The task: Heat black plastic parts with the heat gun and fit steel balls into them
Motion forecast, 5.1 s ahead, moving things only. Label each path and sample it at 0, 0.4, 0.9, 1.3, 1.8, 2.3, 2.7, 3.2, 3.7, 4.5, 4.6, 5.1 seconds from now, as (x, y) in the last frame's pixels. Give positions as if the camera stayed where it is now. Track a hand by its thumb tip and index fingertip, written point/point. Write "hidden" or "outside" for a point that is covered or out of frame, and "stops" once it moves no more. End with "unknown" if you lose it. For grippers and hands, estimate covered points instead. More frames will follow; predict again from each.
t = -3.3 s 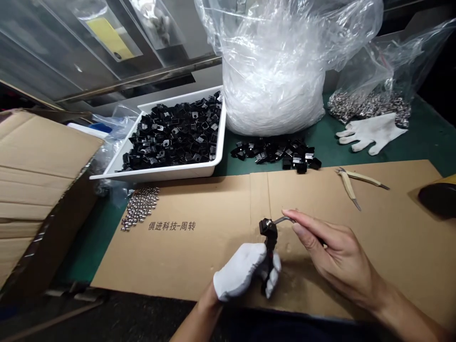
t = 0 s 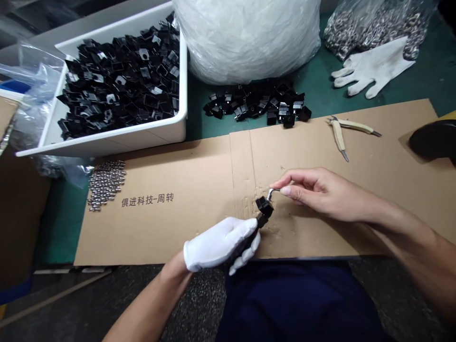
red-handled pliers: (251, 236) (252, 231) (251, 233) (250, 232) (251, 230) (251, 231) (213, 223) (144, 238) (140, 240) (142, 237) stops
black plastic part: (264, 206) (263, 204) (256, 204) (254, 202) (254, 201) (254, 202) (208, 196) (124, 218) stops
metal hex key: (276, 189) (276, 186) (270, 190) (268, 189) (266, 184) (270, 178) (238, 176) (148, 179) (129, 169) (120, 171) stops
small steel ball insert: (269, 198) (267, 196) (261, 197) (257, 191) (256, 181) (260, 177) (218, 166) (133, 179) hidden hidden hidden hidden
left hand: (258, 219)/(252, 256) (257, 215)/(255, 251) (249, 218)/(250, 255) (248, 216)/(252, 250) (248, 214)/(252, 250) (248, 215)/(252, 251) (205, 209)/(225, 236) (125, 233)/(161, 231) (121, 237)/(157, 234) (123, 235)/(158, 231) stops
right hand: (282, 191)/(272, 195) (281, 186)/(271, 190) (275, 189)/(267, 192) (272, 188)/(266, 188) (269, 185)/(267, 183) (270, 178)/(272, 184) (232, 167)/(240, 175) (135, 176)/(142, 179) (120, 174)/(130, 168) (117, 180)/(122, 172) (119, 179)/(123, 172) (119, 181)/(119, 172)

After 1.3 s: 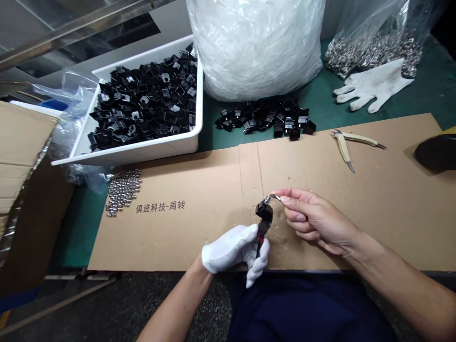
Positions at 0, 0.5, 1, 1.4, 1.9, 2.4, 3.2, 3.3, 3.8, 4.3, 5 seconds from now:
red-handled pliers: (260, 240) (261, 238) (261, 239) (224, 230) (159, 243) stops
black plastic part: (264, 211) (264, 209) (263, 211) (220, 203) (142, 223) stops
metal hex key: (277, 198) (275, 193) (279, 188) (249, 185) (164, 187) (146, 177) (139, 179) (141, 179) (139, 181) (140, 182) (161, 179)
small steel ball insert: (267, 199) (265, 190) (270, 186) (231, 176) (151, 186) hidden hidden hidden hidden hidden hidden
left hand: (259, 224)/(262, 259) (258, 222)/(263, 258) (258, 223)/(262, 260) (218, 216)/(235, 244) (143, 237)/(174, 237) (139, 241)/(171, 240) (140, 239)/(171, 237) stops
right hand: (282, 198)/(275, 197) (278, 194)/(276, 193) (279, 188)/(281, 193) (244, 177)/(251, 184) (153, 184)/(158, 187) (138, 181)/(147, 176) (136, 187)/(140, 180) (137, 186)/(142, 180) (137, 189)/(137, 180) (139, 187)/(140, 179) (160, 187)/(166, 182)

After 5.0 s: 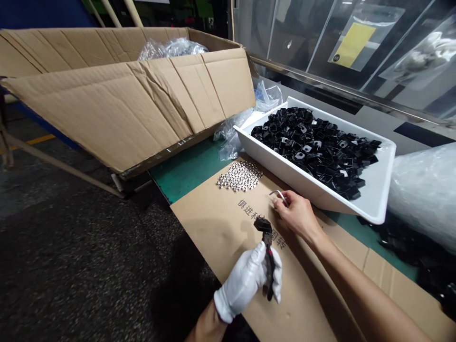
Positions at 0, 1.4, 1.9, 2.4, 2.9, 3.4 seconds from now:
red-handled pliers: (269, 260) (268, 258) (279, 153) (348, 245) (360, 225) (354, 219)
metal hex key: (280, 195) (286, 198) (365, 290) outside (390, 329) (387, 329)
left hand: (262, 243)/(280, 266) (260, 243)/(278, 266) (274, 163)/(272, 155) (344, 253)/(333, 244) (363, 237)/(342, 223) (357, 232)/(335, 215)
right hand: (275, 201)/(278, 199) (276, 201)/(278, 193) (362, 301)/(362, 287) outside/(403, 336) outside/(401, 337) outside

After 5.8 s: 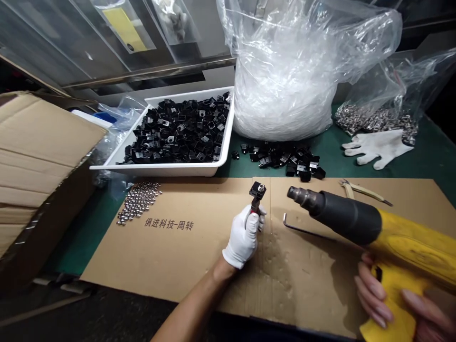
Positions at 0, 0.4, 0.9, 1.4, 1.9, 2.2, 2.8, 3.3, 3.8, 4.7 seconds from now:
yellow heat gun: (388, 243) (366, 241) (363, 239) (362, 239) (361, 239) (359, 238) stops
left hand: (255, 214)/(264, 215) (258, 214)/(260, 210) (259, 213)/(261, 210) (261, 214)/(262, 210) (260, 212)/(262, 209) stops
right hand: (401, 286)/(365, 265) (373, 275)/(349, 258) (372, 273)/(348, 258) (370, 274)/(346, 258) stops

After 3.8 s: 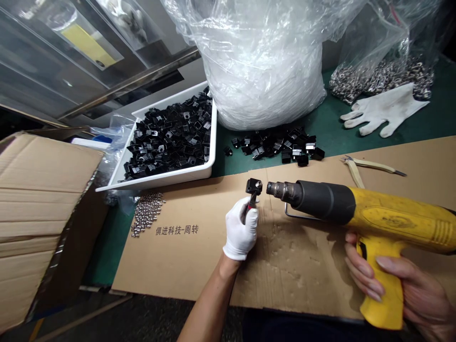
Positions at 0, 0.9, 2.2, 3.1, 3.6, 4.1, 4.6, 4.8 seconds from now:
red-handled pliers: (251, 204) (252, 204) (252, 204) (252, 203) (252, 204) (252, 204) (248, 202) (243, 210)
left hand: (254, 209)/(257, 203) (255, 209)/(257, 203) (255, 210)/(257, 203) (255, 209)/(257, 202) (255, 209)/(257, 202) (255, 210)/(257, 203) (249, 205)/(256, 204) (239, 208)/(254, 215)

